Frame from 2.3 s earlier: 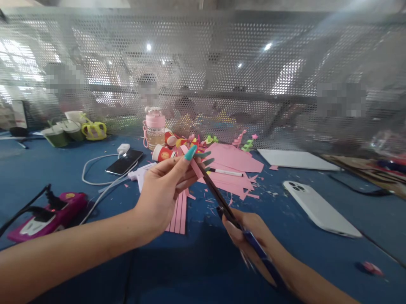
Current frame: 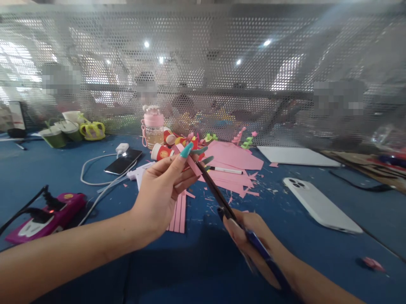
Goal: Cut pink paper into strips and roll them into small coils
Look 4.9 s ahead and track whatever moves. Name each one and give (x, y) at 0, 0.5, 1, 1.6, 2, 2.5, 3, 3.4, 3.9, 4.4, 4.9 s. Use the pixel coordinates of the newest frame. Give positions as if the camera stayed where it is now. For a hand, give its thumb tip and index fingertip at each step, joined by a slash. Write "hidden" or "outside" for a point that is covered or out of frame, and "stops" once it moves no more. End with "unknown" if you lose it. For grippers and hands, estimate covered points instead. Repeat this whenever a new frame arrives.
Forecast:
blue-handled scissors: (236, 222) (236, 222) (236, 222) (236, 222) (236, 222) (237, 223) (241, 205) (247, 185) (255, 189) stops
pink paper strip: (192, 164) (192, 164) (193, 164) (194, 164) (194, 165) (194, 166) (188, 166) (188, 171) (210, 195) (220, 206) (229, 196)
left hand: (189, 153)/(189, 158) (185, 152)/(188, 156) (186, 155)/(190, 157) (186, 155)/(190, 158) (186, 155)/(190, 158) (185, 155)/(190, 157) (186, 155)/(187, 159) (189, 160)/(189, 166) (214, 191)/(213, 199) (216, 214)/(217, 204) (206, 198)/(208, 181)
right hand: (215, 217)/(234, 234) (217, 218)/(231, 238) (216, 217)/(231, 236) (215, 215)/(232, 234) (214, 215)/(232, 236) (215, 215)/(231, 236) (225, 202)/(238, 219) (242, 189)/(254, 194) (233, 187)/(223, 195) (234, 178)/(223, 175) (236, 177)/(227, 176)

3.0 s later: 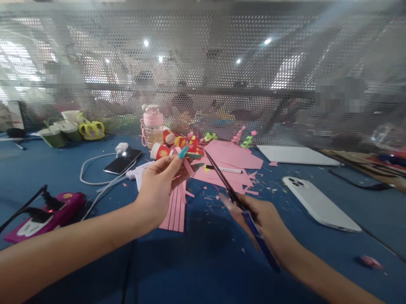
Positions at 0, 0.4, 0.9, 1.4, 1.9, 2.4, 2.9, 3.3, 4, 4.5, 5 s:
blue-handled scissors: (240, 204) (246, 184) (253, 189) stops
pink paper strip: (187, 165) (187, 170) (209, 194) (219, 205) (228, 195) (227, 214) (213, 187) (213, 207) (212, 191) (211, 198) (216, 192)
left hand: (184, 154)/(186, 159) (188, 159)/(188, 165) (213, 190)/(211, 198) (215, 213)/(216, 203) (205, 197)/(207, 180) (204, 215)/(226, 212) (208, 225)/(227, 222) (206, 232)/(231, 227) (205, 186)/(194, 190) (203, 183)/(192, 189) (214, 198)/(207, 199)
right hand: (223, 201)/(237, 218) (241, 188)/(253, 193) (231, 186)/(222, 194) (233, 177)/(222, 174) (235, 176)/(226, 175) (230, 186)/(237, 204) (207, 188)/(203, 201) (206, 183)/(207, 201) (214, 180)/(213, 183) (221, 176)/(227, 194) (215, 190)/(218, 205)

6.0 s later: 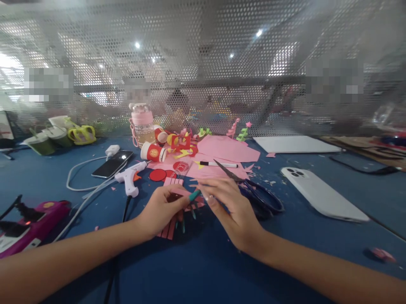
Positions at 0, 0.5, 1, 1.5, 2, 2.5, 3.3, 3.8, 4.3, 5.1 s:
pink paper strip: (195, 203) (188, 197) (188, 197) (190, 198) (195, 201) (193, 200) (191, 192) (200, 183) (200, 184) (195, 197)
left hand: (198, 198)/(192, 203) (194, 197)/(194, 204) (191, 199)/(192, 202) (197, 201)/(200, 184) (190, 194)/(192, 189) (194, 192)/(191, 185) (190, 184)/(195, 182) (183, 179)/(184, 179) (187, 185)/(183, 182) (199, 208)/(195, 200)
right hand: (207, 195)/(195, 190) (194, 200)/(194, 203) (191, 213)/(192, 205) (192, 213)/(191, 206) (205, 185)/(197, 202) (190, 209)/(193, 215) (193, 201)/(204, 210) (208, 179)/(213, 196) (211, 179)/(210, 186) (201, 187)/(207, 201)

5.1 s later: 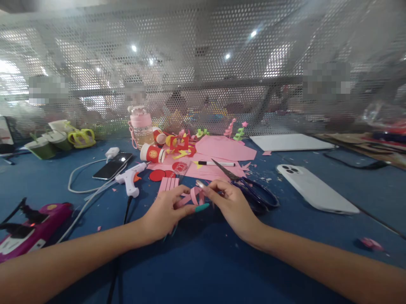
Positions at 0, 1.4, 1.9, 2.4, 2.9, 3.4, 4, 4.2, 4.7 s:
pink paper strip: (194, 195) (202, 187) (199, 192) (201, 191) (200, 192) (201, 195) (200, 193) (201, 189) (202, 187)
left hand: (198, 205)/(194, 198) (186, 199)/(191, 191) (201, 208)/(191, 194) (197, 190)/(191, 202) (196, 188)/(194, 210) (204, 199)/(193, 209) (204, 195)/(195, 211) (203, 195)/(199, 203) (201, 195)/(195, 208)
right hand: (199, 186)/(206, 199) (210, 175)/(214, 186) (204, 183)/(206, 193) (201, 181)/(204, 191) (202, 181)/(206, 195) (199, 186)/(207, 201) (201, 183)/(208, 198) stops

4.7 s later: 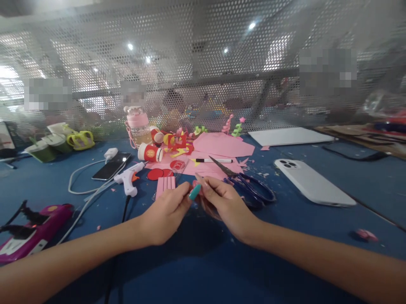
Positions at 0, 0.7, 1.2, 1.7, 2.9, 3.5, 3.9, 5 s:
pink paper strip: (195, 185) (196, 183) (195, 192) (194, 193) (196, 195) (193, 192) (194, 195) (193, 199)
left hand: (195, 193)/(190, 206) (196, 189)/(193, 203) (197, 191)/(191, 203) (199, 193)/(195, 205) (203, 193)/(186, 220) (195, 192)/(192, 205) (194, 192)/(191, 204) (194, 192)/(193, 207)
right hand: (196, 180)/(204, 195) (196, 180)/(202, 196) (195, 182)/(203, 198) (193, 186)/(202, 202) (195, 188)/(204, 204) (192, 191)/(200, 207) (192, 188)/(200, 212) (192, 194)/(198, 211)

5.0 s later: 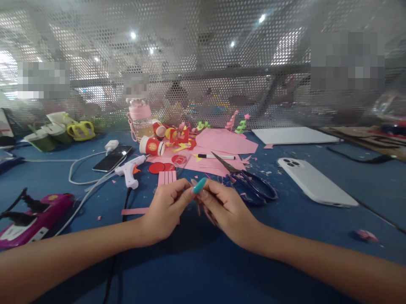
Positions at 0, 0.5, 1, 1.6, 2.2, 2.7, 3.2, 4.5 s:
pink paper strip: (195, 193) (199, 194) (198, 194) (197, 195) (198, 197) (197, 197) (198, 198) (201, 201)
left hand: (197, 186)/(195, 201) (198, 186)/(197, 199) (196, 186)/(192, 202) (195, 186)/(190, 199) (194, 185)/(189, 198) (194, 186)/(189, 201) (201, 190)/(191, 207) (198, 195)/(191, 209)
right hand: (195, 188)/(200, 205) (200, 183)/(202, 201) (199, 191)/(204, 207) (198, 192)/(206, 210) (199, 192)/(208, 211) (199, 193)/(206, 211) (199, 195)/(206, 213) (200, 187)/(205, 208)

